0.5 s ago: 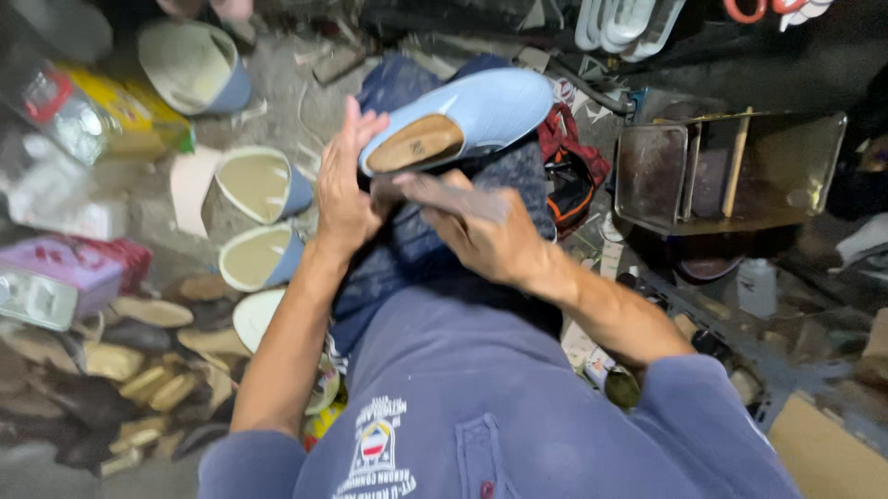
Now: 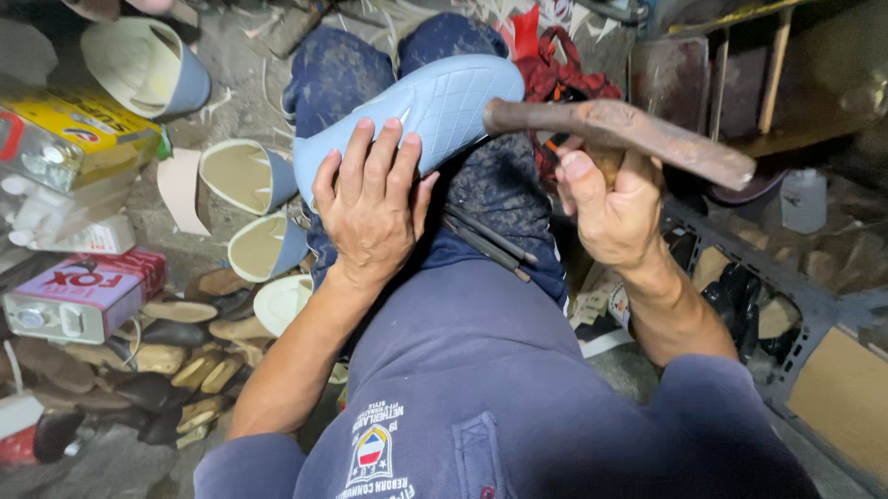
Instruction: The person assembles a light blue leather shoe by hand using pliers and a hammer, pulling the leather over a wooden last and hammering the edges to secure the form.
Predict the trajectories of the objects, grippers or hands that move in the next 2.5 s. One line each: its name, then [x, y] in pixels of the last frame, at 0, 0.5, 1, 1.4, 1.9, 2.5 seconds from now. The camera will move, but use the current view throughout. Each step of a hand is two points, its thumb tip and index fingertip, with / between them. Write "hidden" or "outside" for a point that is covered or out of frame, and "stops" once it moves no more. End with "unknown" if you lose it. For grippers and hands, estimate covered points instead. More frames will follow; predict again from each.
rusty cobbler's hammer with wooden handle: [610, 130] [567, 82] [540, 116] [539, 161] [585, 183] [589, 120]
left hand: [432, 174]/[414, 138] [448, 171]/[426, 139] [439, 162]/[415, 121] [430, 146]/[409, 111] stops
right hand: [564, 153]/[558, 150] [525, 110]/[534, 79] [511, 143]/[521, 163] [510, 176]/[520, 151] [546, 192]/[519, 170] [535, 135]/[516, 102]

